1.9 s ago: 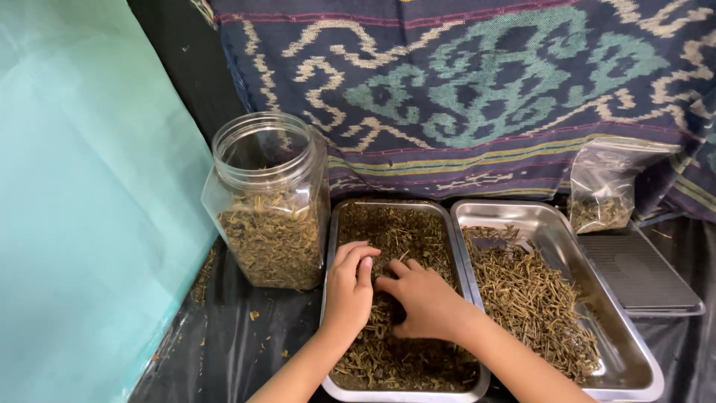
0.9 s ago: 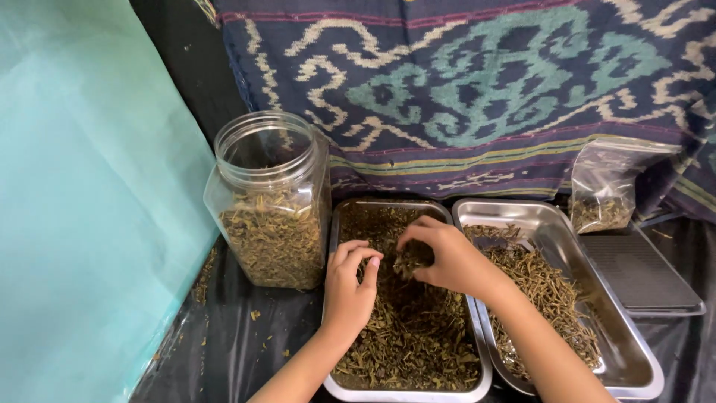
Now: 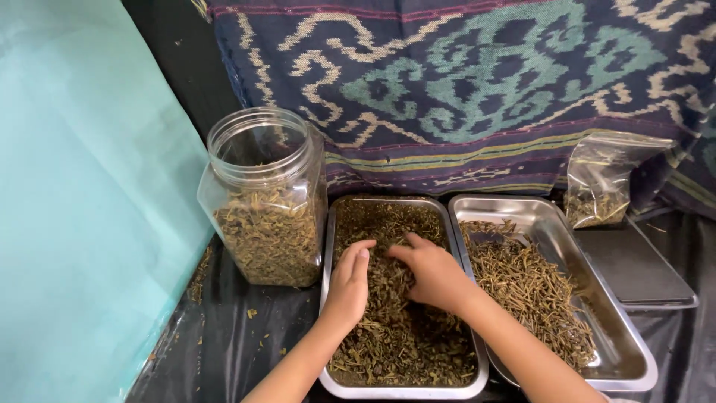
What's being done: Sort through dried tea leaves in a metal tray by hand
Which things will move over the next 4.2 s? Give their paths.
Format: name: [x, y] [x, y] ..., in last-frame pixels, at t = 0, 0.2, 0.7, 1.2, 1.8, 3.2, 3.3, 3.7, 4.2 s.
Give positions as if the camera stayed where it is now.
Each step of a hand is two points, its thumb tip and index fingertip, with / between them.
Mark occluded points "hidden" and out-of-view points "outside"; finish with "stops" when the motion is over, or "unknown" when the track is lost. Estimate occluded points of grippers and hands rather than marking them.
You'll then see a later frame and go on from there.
left hand: [363, 250]/[376, 242] [363, 249]/[377, 242] [388, 265]/[383, 280] [390, 280]/[386, 257] [399, 276]/[394, 263] [405, 273]/[400, 255] [396, 289]/[389, 269] [395, 274]/[388, 272] [413, 264]/[420, 260]
right hand: [418, 292]/[388, 254] [416, 288]/[391, 247] [399, 259]/[419, 273] [404, 270]/[393, 252] [406, 270]/[408, 266] [407, 290]/[414, 270] [411, 289]/[412, 274] [407, 282]/[409, 269] [399, 282]/[397, 272]

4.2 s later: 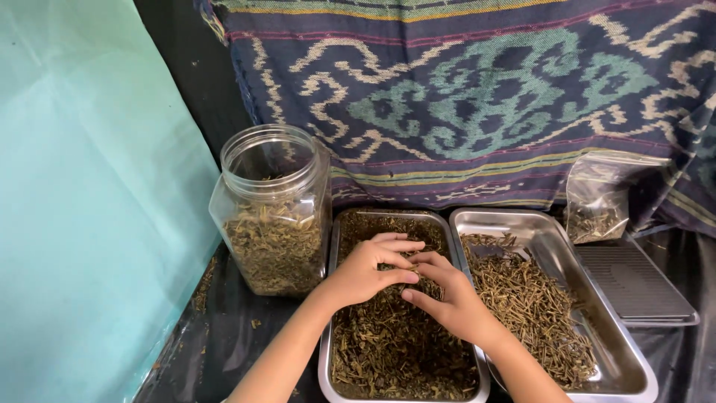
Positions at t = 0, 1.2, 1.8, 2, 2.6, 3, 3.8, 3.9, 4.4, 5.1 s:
left hand: [416, 277]/[423, 273] [411, 266]/[413, 263] [423, 264]/[425, 254] [419, 255]/[423, 244] [339, 186]/[332, 182] [275, 171]/[268, 153] [360, 286]/[381, 277] [373, 296]/[389, 265] [381, 291]/[384, 277] [399, 289]/[397, 280]
right hand: [403, 294]/[400, 284] [408, 291]/[416, 292] [420, 273]/[417, 272] [420, 277]/[418, 276] [509, 290]/[510, 276] [426, 293]/[426, 268] [423, 301]/[421, 284] [422, 301]/[421, 284] [422, 300]/[422, 284] [419, 290]/[413, 274]

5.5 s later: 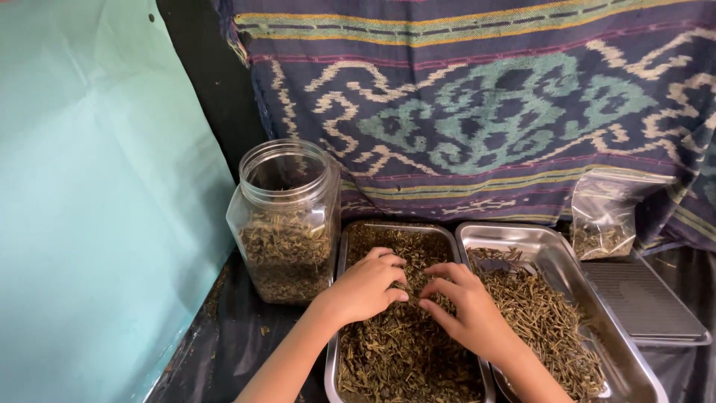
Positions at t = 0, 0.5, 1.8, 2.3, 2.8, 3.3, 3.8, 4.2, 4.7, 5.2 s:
right hand: [422, 303]/[423, 299] [422, 302]/[424, 298] [422, 307]/[423, 305] [425, 305]/[425, 301] [488, 301]/[494, 296] [422, 299]/[419, 289] [433, 293]/[434, 288] [482, 309]/[484, 289] [410, 306]/[411, 299] [416, 301]/[418, 296]

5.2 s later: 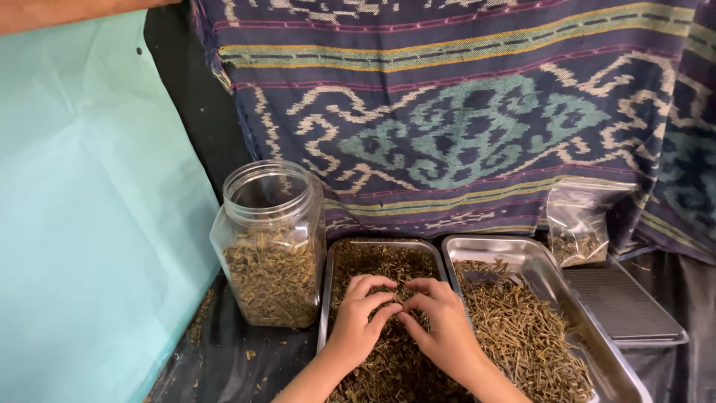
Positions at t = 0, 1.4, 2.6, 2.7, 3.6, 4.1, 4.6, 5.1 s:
left hand: [399, 303]/[400, 298] [407, 316]/[406, 307] [405, 317]/[404, 308] [404, 318]/[403, 309] [404, 318]/[405, 310] [406, 322]/[407, 316] stops

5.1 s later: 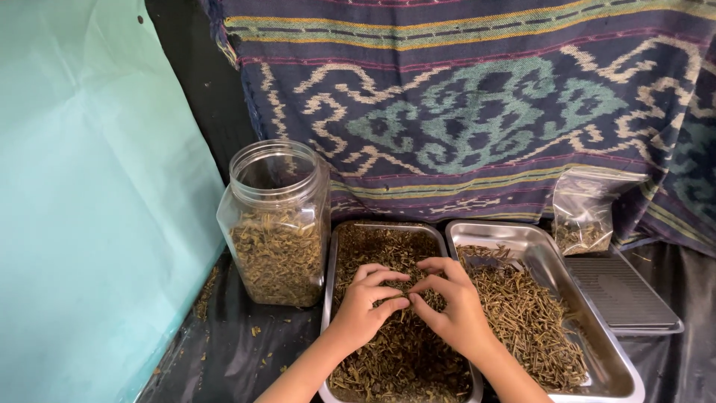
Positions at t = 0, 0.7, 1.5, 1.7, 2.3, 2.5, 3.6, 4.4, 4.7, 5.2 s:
dried tea leaf piece: [407, 296] [408, 298] [305, 152] [275, 152] hidden hidden hidden hidden hidden hidden
left hand: [408, 301]/[411, 299] [410, 304]/[411, 300] [307, 151]/[298, 150] [273, 158]/[274, 158] [281, 164]/[274, 185] [267, 171]/[276, 177] [375, 331]/[375, 326] [394, 304]/[396, 298] [382, 299]/[388, 288] [392, 312]/[390, 310]
right hand: [413, 297]/[412, 293] [413, 299]/[413, 298] [418, 290]/[420, 288] [417, 293]/[419, 291] [412, 300]/[414, 295] [398, 313]/[397, 289] [403, 309]/[402, 298] [409, 306]/[409, 304] [407, 318]/[405, 308] [411, 307]/[413, 303]

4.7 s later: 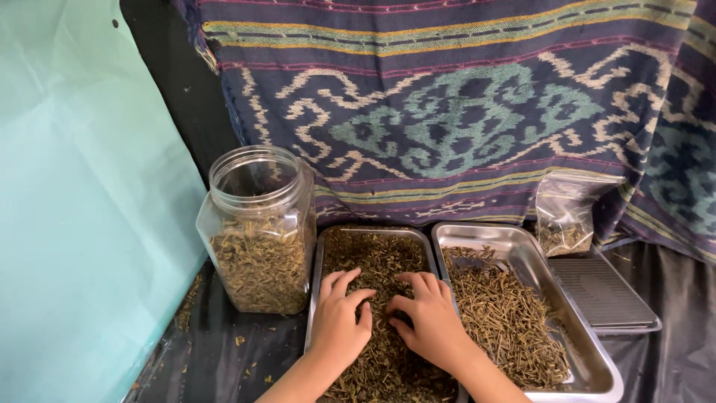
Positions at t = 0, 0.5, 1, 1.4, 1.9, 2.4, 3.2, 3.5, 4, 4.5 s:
left hand: [367, 303]/[374, 292] [377, 316]/[376, 314] [379, 311]/[376, 310] [379, 307]/[376, 306] [361, 302]/[366, 287] [381, 310]/[379, 310] [393, 330]/[378, 322] [385, 316]/[380, 317] [387, 311]/[380, 308] [388, 324]/[382, 304]
right hand: [392, 322]/[391, 312] [397, 310]/[398, 306] [401, 303]/[400, 299] [392, 308]/[392, 303] [448, 278]/[445, 272] [414, 305]/[409, 281] [460, 289]/[459, 285] [429, 298]/[429, 280] [403, 308]/[402, 304] [470, 297]/[481, 297]

